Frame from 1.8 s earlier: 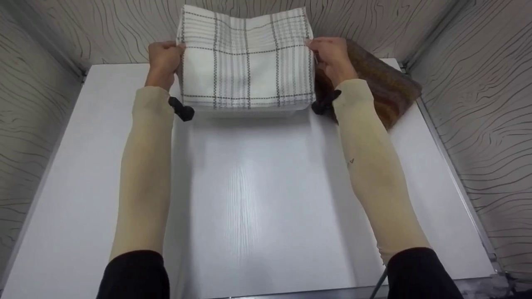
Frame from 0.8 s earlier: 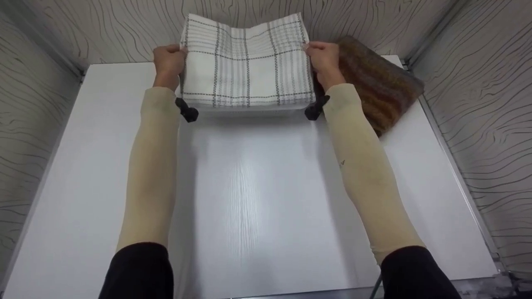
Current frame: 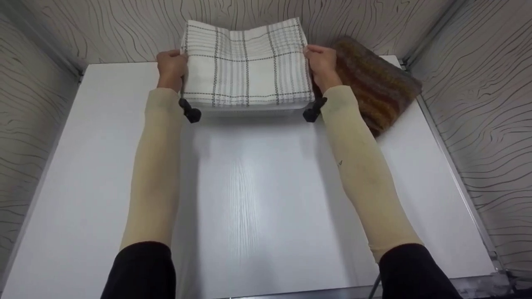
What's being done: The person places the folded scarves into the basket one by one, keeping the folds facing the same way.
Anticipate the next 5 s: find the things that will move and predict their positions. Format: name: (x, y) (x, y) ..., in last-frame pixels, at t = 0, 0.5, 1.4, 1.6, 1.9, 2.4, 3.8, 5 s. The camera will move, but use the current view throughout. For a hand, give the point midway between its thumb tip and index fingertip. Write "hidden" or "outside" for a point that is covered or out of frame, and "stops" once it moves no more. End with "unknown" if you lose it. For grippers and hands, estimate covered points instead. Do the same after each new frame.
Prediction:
brown striped folded scarf: (370, 85) (370, 85) (370, 85) (370, 85) (370, 85) (365, 82) (363, 89) (366, 110)
left hand: (188, 60) (187, 60) (195, 56) (199, 59) (209, 68) (220, 85) (221, 94) (221, 94)
right hand: (311, 56) (313, 56) (331, 50) (340, 53) (354, 60) (374, 78) (383, 99) (386, 123)

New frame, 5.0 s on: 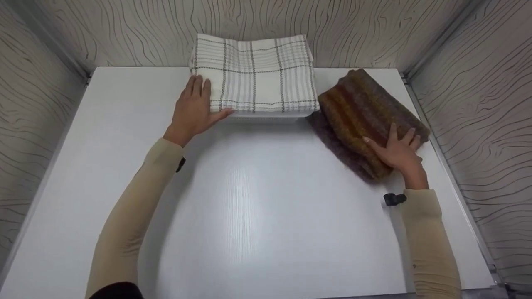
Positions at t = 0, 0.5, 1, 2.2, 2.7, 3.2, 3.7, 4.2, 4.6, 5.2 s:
brown striped folded scarf: (368, 125) (368, 124) (365, 124) (362, 136) (362, 140) (362, 144) (365, 145) (366, 145) (364, 146) (356, 156)
right hand: (388, 138) (412, 123) (399, 122) (401, 147) (399, 157) (395, 169) (403, 132) (383, 113) (376, 117) (373, 132)

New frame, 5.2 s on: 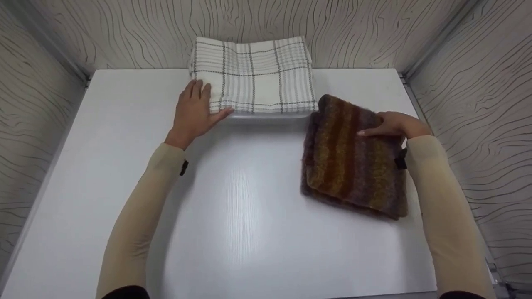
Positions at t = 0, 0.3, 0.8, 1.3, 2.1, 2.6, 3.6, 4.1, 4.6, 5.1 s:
brown striped folded scarf: (356, 156) (347, 160) (337, 168) (337, 168) (322, 173) (309, 178) (293, 184) (281, 183) (271, 181) (264, 180)
right hand: (372, 133) (372, 140) (371, 148) (367, 141) (363, 157) (356, 173) (347, 186) (336, 191) (323, 193) (317, 193)

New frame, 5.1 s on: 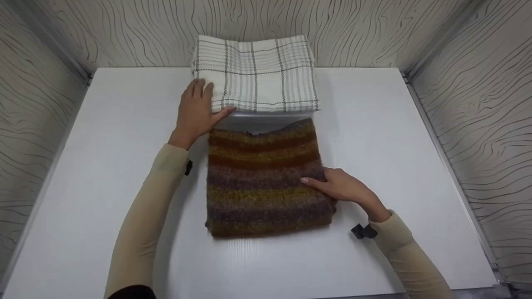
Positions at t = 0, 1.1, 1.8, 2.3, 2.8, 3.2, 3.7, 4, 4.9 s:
left hand: (230, 104) (221, 136) (220, 158) (219, 163) (223, 167) (225, 175) (226, 165) (220, 161) (218, 154)
right hand: (320, 192) (326, 167) (325, 163) (323, 165) (319, 167) (317, 171) (319, 163) (323, 157) (320, 156)

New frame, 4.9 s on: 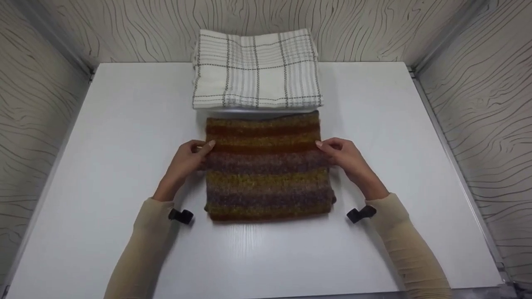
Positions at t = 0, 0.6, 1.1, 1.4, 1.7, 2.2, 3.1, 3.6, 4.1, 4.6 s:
left hand: (219, 150) (214, 167) (220, 168) (226, 169) (226, 167) (226, 170) (229, 172) (219, 173) stops
right hand: (323, 152) (330, 160) (325, 163) (327, 164) (323, 166) (326, 168) (330, 168) (322, 169) stops

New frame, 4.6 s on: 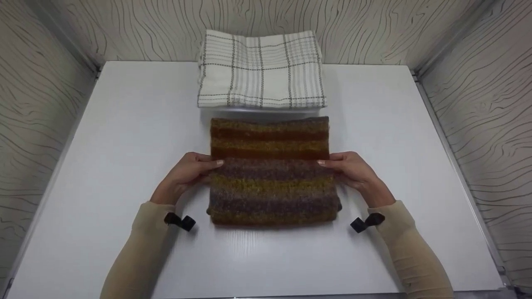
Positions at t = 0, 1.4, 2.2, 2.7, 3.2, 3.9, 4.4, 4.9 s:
brown striped folded scarf: (272, 170) (275, 166) (278, 160) (276, 154) (279, 148) (280, 132) (279, 121) (279, 121)
left hand: (219, 172) (221, 166) (222, 158) (225, 145) (225, 140) (223, 123) (222, 115) (223, 116)
right hand: (325, 171) (334, 165) (338, 154) (339, 146) (344, 139) (347, 123) (348, 113) (347, 113)

